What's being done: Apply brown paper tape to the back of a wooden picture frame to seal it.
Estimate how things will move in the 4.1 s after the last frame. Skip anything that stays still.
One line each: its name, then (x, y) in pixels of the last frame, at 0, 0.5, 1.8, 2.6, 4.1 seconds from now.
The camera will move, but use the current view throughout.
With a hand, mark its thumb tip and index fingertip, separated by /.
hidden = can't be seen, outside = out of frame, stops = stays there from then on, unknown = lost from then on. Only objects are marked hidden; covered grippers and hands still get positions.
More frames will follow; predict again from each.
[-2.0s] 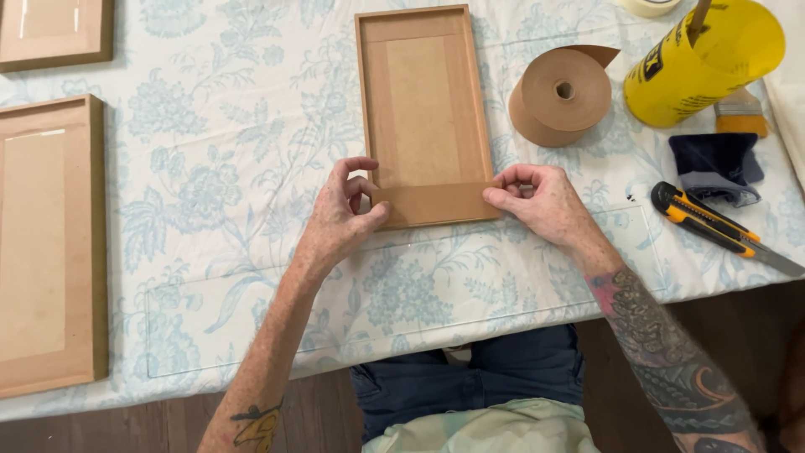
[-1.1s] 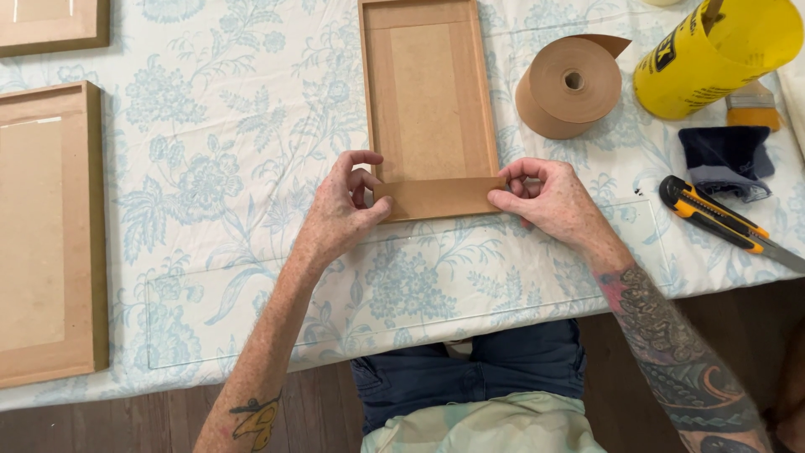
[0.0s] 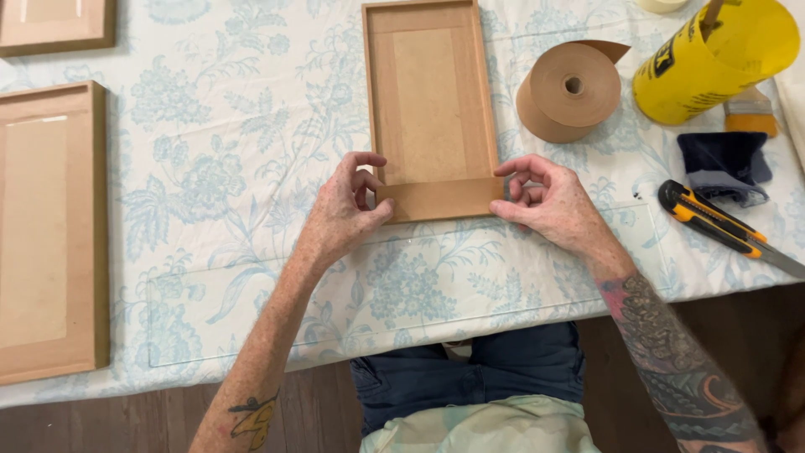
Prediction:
left hand: (388, 206)/(382, 165) (388, 209)/(381, 164) (385, 228)/(367, 209) (394, 215)/(385, 217) (395, 214)/(386, 224)
right hand: (492, 209)/(497, 173) (498, 207)/(510, 165) (501, 208)/(513, 174) (511, 205)/(527, 163) (511, 208)/(523, 166)

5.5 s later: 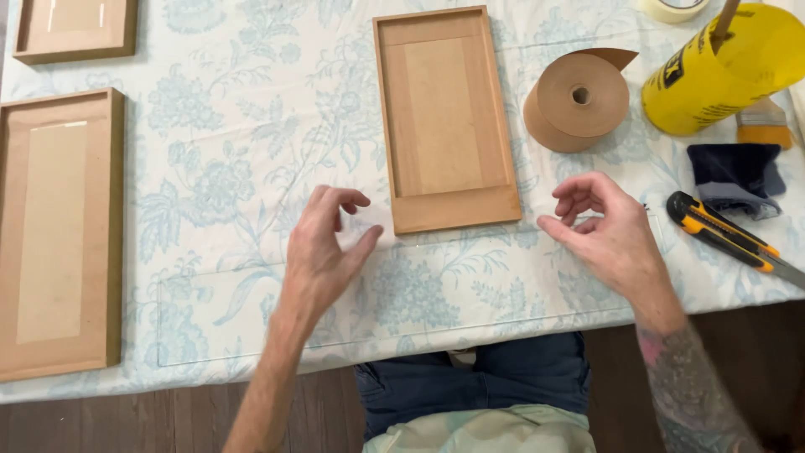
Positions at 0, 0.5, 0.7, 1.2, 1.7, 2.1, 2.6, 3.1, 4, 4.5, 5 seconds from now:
left hand: (384, 233)/(371, 200) (525, 322)/(511, 219) (490, 185)/(506, 106) (592, 48)/(601, 48) (585, 38)/(583, 31) (421, 175)/(429, 155) (404, 273)/(400, 228) (393, 169)/(376, 135) (419, 142)/(387, 97) (410, 142)/(373, 98) (369, 184)/(355, 142)
right hand: (536, 226)/(552, 190) (589, 231)/(545, 213) outside/(442, 329) (621, 378)/(551, 359) (562, 372)/(528, 360) (462, 320)/(453, 283) (432, 289)/(428, 230) (529, 153)/(526, 136) (506, 130)/(506, 116) (513, 132)/(514, 118) (514, 162)/(509, 149)

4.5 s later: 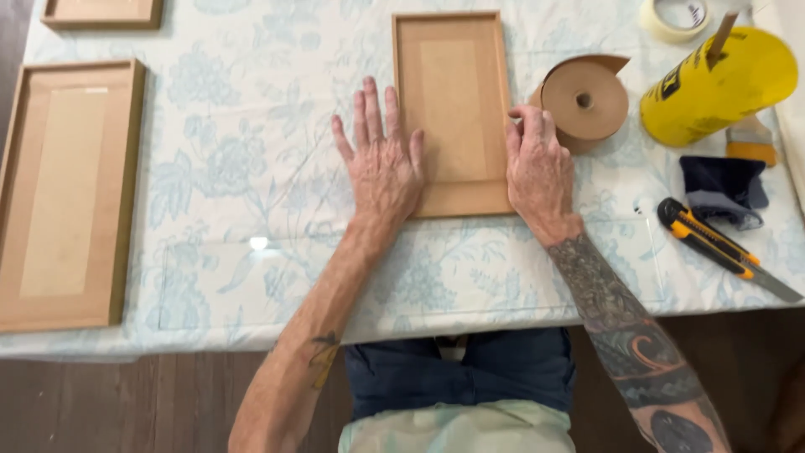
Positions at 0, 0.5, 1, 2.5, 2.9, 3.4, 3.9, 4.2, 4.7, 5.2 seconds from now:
black and yellow utility knife: (724, 249) (724, 249) (724, 249) (724, 249) (724, 249) (734, 242) (490, 248) (458, 250) (435, 255) (435, 253)
left hand: (415, 136)/(383, 92) (374, 173)/(364, 132) (398, 265)/(404, 217) (406, 162)/(388, 122) (370, 175)/(365, 173) (419, 233)/(413, 225) (421, 216)/(418, 207) (421, 213)/(415, 208) stops
right hand: (512, 133)/(514, 119) (512, 159)/(508, 147) (446, 270)/(443, 215) (521, 152)/(525, 130) (618, 217)/(627, 190) (726, 260)/(740, 229) (470, 241)/(505, 218) (437, 242)/(456, 229) (420, 249)/(422, 227) (421, 251)/(420, 229)

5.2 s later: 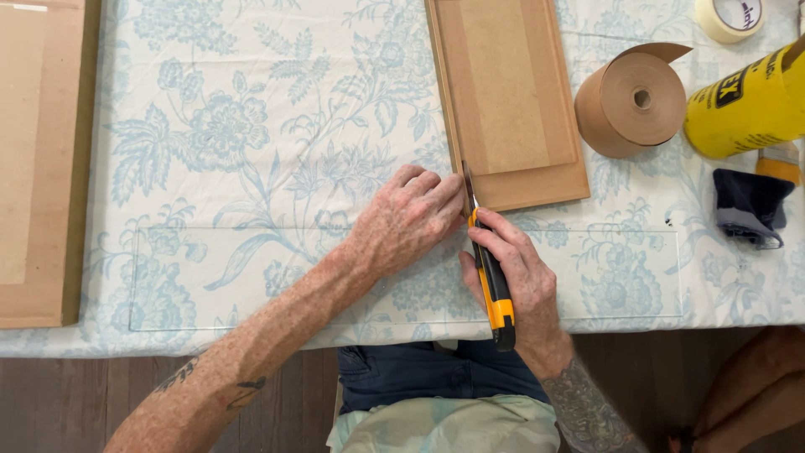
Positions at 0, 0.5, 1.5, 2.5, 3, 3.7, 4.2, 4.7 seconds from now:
black and yellow utility knife: (487, 260) (495, 278) (504, 280) (572, 321) (652, 306) (657, 271) (612, 264) (606, 274)
left hand: (462, 202)/(453, 202) (464, 204)/(451, 206) (461, 207)/(455, 202) (448, 207)/(448, 189) (577, 166)/(581, 162) (561, 183)/(573, 167) (560, 191)/(568, 168) (561, 180)/(568, 166)
right hand: (464, 253)/(471, 229) (468, 271)/(475, 249) (473, 270)/(482, 245) (525, 317)/(553, 291) (597, 297)/(616, 281) (610, 258)/(609, 246) (578, 259)/(585, 242) (572, 258)/(583, 237)

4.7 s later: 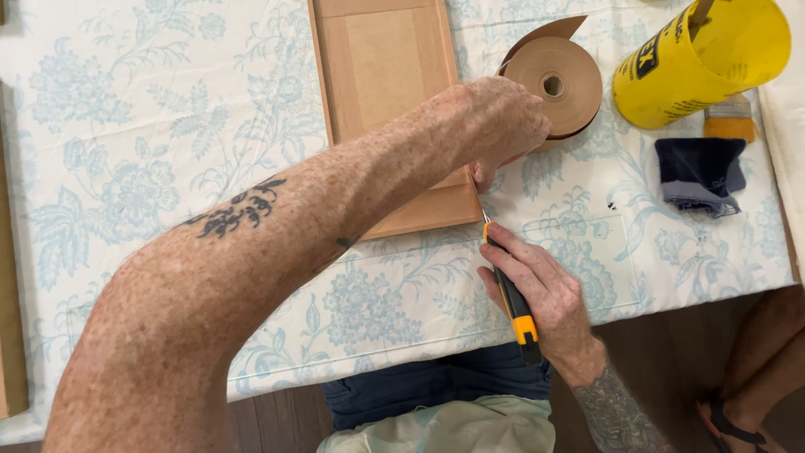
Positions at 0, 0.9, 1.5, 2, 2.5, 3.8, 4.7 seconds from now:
strip of brown paper tape: (414, 211) (414, 211) (414, 211) (414, 211) (414, 211) (396, 209) (399, 209)
black and yellow utility knife: (507, 283) (497, 282) (508, 319) outside (686, 219) stops
left hand: (476, 181)/(479, 165) (476, 181)/(483, 164) (475, 195)/(484, 167) (482, 172)/(498, 178) (348, 246)/(337, 241) (345, 246)/(327, 250) (348, 242)/(344, 242)
right hand: (481, 267)/(483, 246) (471, 271)/(479, 249) (477, 309)/(491, 282) (768, 241)/outside (597, 233)/(608, 219) (356, 247)/(346, 239) (452, 230)/(453, 215)

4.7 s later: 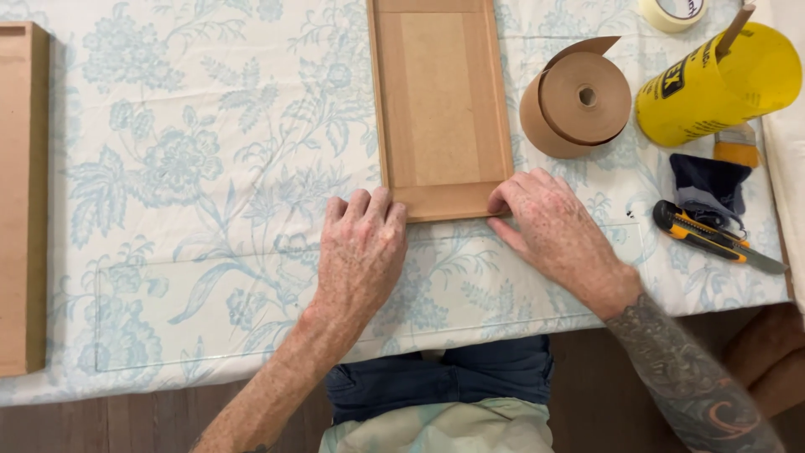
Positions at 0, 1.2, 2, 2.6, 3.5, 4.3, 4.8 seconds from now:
strip of brown paper tape: (449, 200) (475, 204) (449, 209) (468, 211) stops
dark blue cloth: (709, 189) (709, 189) (709, 189) (694, 175) (421, 157) (400, 152) (411, 157)
left hand: (393, 229)/(391, 228) (385, 234)/(386, 218) (379, 236)/(384, 230) (445, 258)/(436, 232) (484, 287)/(422, 220) stops
right hand: (493, 226)/(497, 211) (409, 248)/(406, 226) (493, 227)/(504, 221) (681, 175)/(697, 149) (406, 218)/(389, 208) (381, 212)/(370, 209) (386, 219)/(373, 216)

